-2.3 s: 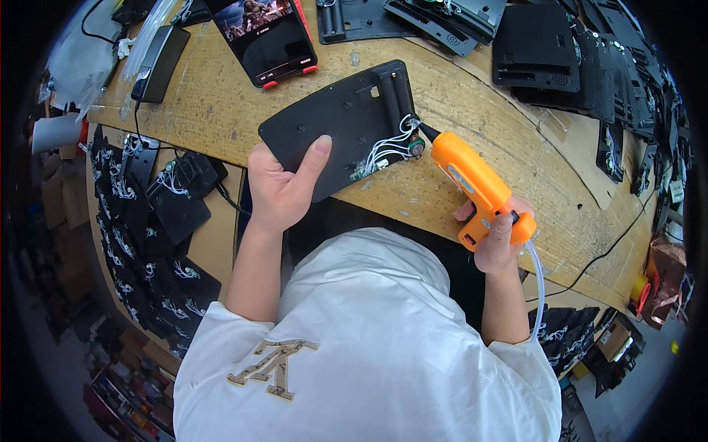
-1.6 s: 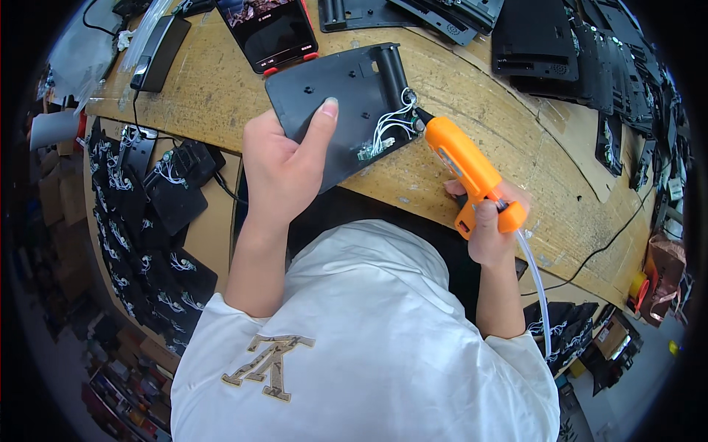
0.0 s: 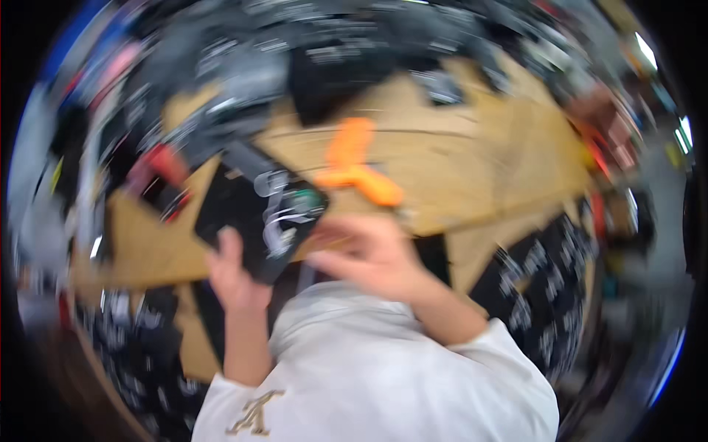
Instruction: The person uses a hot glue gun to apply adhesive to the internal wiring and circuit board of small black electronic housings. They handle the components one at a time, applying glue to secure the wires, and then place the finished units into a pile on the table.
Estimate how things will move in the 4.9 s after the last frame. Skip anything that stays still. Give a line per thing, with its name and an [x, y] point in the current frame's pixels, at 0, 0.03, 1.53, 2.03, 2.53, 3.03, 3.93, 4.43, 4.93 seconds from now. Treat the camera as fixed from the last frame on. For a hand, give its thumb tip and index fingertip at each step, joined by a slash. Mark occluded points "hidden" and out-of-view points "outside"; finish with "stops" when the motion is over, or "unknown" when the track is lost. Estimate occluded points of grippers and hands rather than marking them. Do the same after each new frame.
orange hot glue gun: [352, 168] [352, 168] [352, 168] [352, 168] [349, 166] [318, 217] [291, 252] [295, 252] [291, 266]
black wired housing panel: [260, 210] [277, 205] hidden hidden hidden hidden hidden hidden hidden
black wired housing panel: [326, 88] [326, 88] [326, 88] [318, 69] [224, 208] [229, 216] [232, 216] [227, 215] [220, 218]
left hand: [225, 226]/[235, 208] [236, 224]/[251, 205] [234, 215]/[241, 221] [267, 225]/[265, 217] [224, 234]/[224, 218] [228, 251]/[235, 248] [224, 246]/[236, 247] [224, 245]/[235, 242] [219, 244]/[224, 228]
right hand: [328, 232]/[323, 210] [337, 235]/[329, 216] [503, 199]/[510, 194] [331, 85]/[342, 80] [369, 193]/[366, 166] [329, 232]/[321, 225] [301, 266]/[305, 263] [303, 270]/[314, 269] [291, 289]/[315, 276]

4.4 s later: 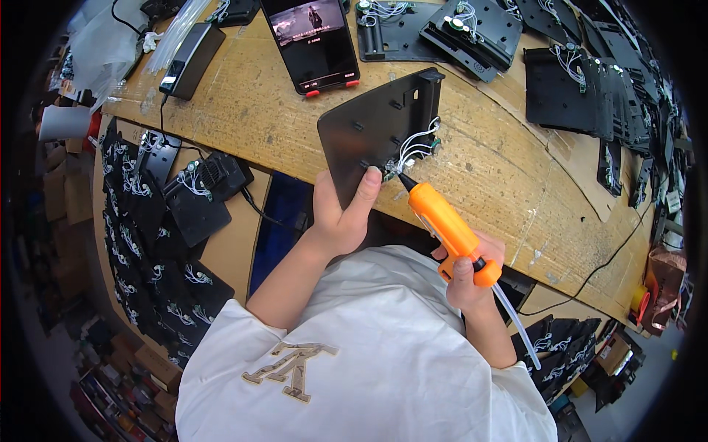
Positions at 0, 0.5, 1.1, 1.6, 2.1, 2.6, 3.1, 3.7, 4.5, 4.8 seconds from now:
orange hot glue gun: [450, 230] [431, 238] [532, 222] [489, 221] [487, 217] [479, 221] [534, 189] [528, 191] [518, 194] [518, 194]
black wired housing panel: [379, 130] [367, 127] [384, 144] [379, 146] [379, 145] [379, 144] [408, 129] [481, 203] [503, 436] outside
left hand: [373, 168]/[382, 169] [364, 161]/[375, 145] [363, 163]/[369, 156] [362, 165]/[366, 168] [360, 162]/[365, 164] [361, 163]/[366, 162] [351, 147]/[379, 130] [419, 223]/[477, 217] [526, 329]/[548, 322] [541, 287]/[550, 286]
right hand: [454, 257]/[445, 252] [420, 264]/[439, 259] [552, 256]/[517, 221] [501, 240]/[480, 237] [491, 236]/[487, 246] [482, 237]/[489, 248] [537, 218]/[557, 192] [485, 270]/[473, 270] outside outside

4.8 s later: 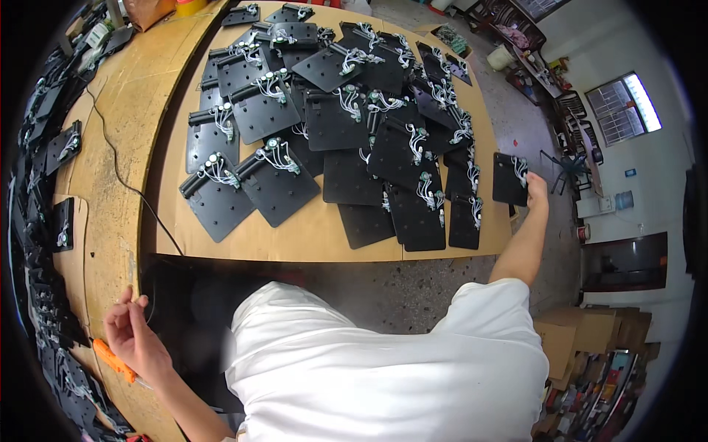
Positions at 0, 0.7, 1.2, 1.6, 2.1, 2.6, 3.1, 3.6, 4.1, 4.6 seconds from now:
orange hot glue gun: [112, 360] [112, 360] [112, 360] [112, 360] [112, 360] [112, 360] [101, 358] [149, 408] [164, 413] [166, 412]
black wired housing panel: [69, 332] [69, 332] [69, 330] [51, 317] [120, 387] [148, 421] [155, 419] [159, 423] [157, 421] [164, 429]
left hand: [132, 311]/[124, 305] [143, 410]/[135, 410] [152, 405]/[149, 407] [145, 405]/[141, 404] [151, 422]/[127, 417] [157, 431]/[153, 429] [162, 432]/[165, 428] [163, 436]/[164, 431] [163, 435]/[165, 431] [164, 438]/[159, 435]
right hand: [525, 173]/[521, 170] [393, 20]/[396, 25] [65, 330]/[56, 309] [40, 312]/[40, 302] [118, 367]/[124, 373] [124, 343]/[111, 348] [124, 358]/[118, 354] [165, 416]/[163, 400] [188, 420]/[170, 401] [191, 420]/[174, 402]

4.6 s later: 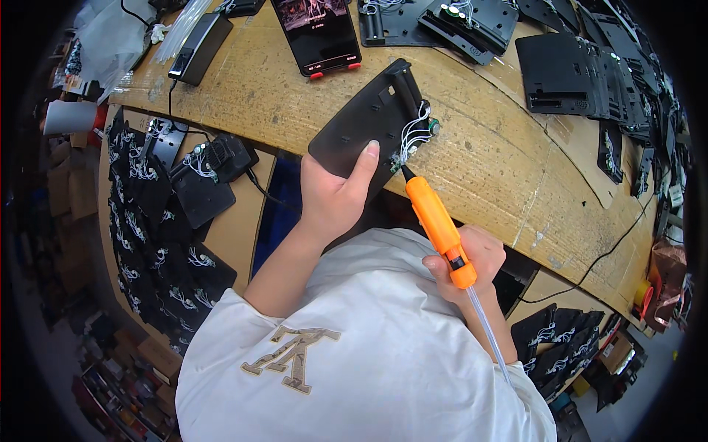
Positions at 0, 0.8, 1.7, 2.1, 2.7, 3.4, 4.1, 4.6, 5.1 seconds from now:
orange hot glue gun: [439, 227] [498, 189] [495, 188] [494, 187] [487, 185] [481, 185] [459, 196] [549, 155] [549, 155]
black wired housing panel: [371, 127] [379, 138] [374, 137] [374, 137] [372, 134] [372, 138] [376, 138] [409, 124] [578, 408]
left hand: [376, 144]/[379, 129] [376, 156]/[379, 136] [371, 154]/[374, 134] [371, 154]/[375, 135] [368, 150]/[370, 128] [374, 148]/[370, 122] [376, 145]/[376, 129] [380, 131]/[396, 108] [456, 116]/[484, 117]
right hand: [413, 260]/[440, 240] [511, 208]/[484, 189] [508, 205]/[483, 202] [505, 210]/[480, 192] [490, 203]/[475, 194] [478, 208]/[474, 202] [446, 223]/[469, 227] [551, 191]/[570, 176] [556, 412]/[557, 410]

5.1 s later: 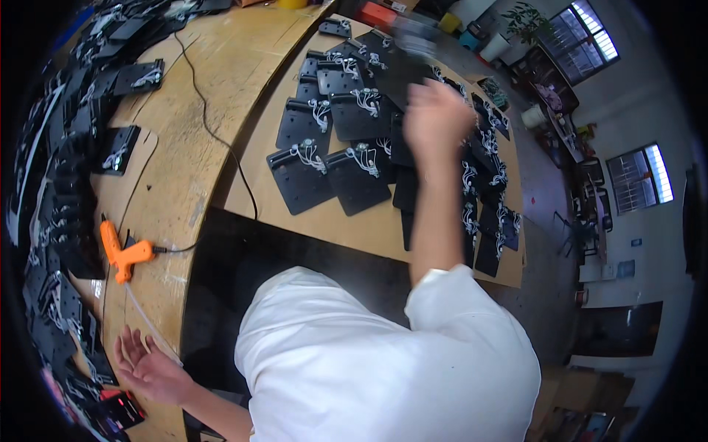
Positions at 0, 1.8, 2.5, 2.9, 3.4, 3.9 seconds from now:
orange hot glue gun: [121, 252] [121, 252] [121, 252] [135, 239] [166, 354] [171, 353]
black wired housing panel: [80, 254] [66, 262] [139, 363] [135, 376] [133, 377] [141, 381]
left hand: [119, 370]/[116, 337] [145, 373]/[151, 376] [146, 393]/[131, 383] [153, 393]/[122, 391] [153, 393]/[122, 391] [154, 395]/[128, 395]
right hand: [418, 97]/[420, 93] [73, 255]/[65, 242] [126, 293]/[102, 287] [156, 250]/[144, 239] [178, 366]/[177, 341] [184, 363]/[183, 340]

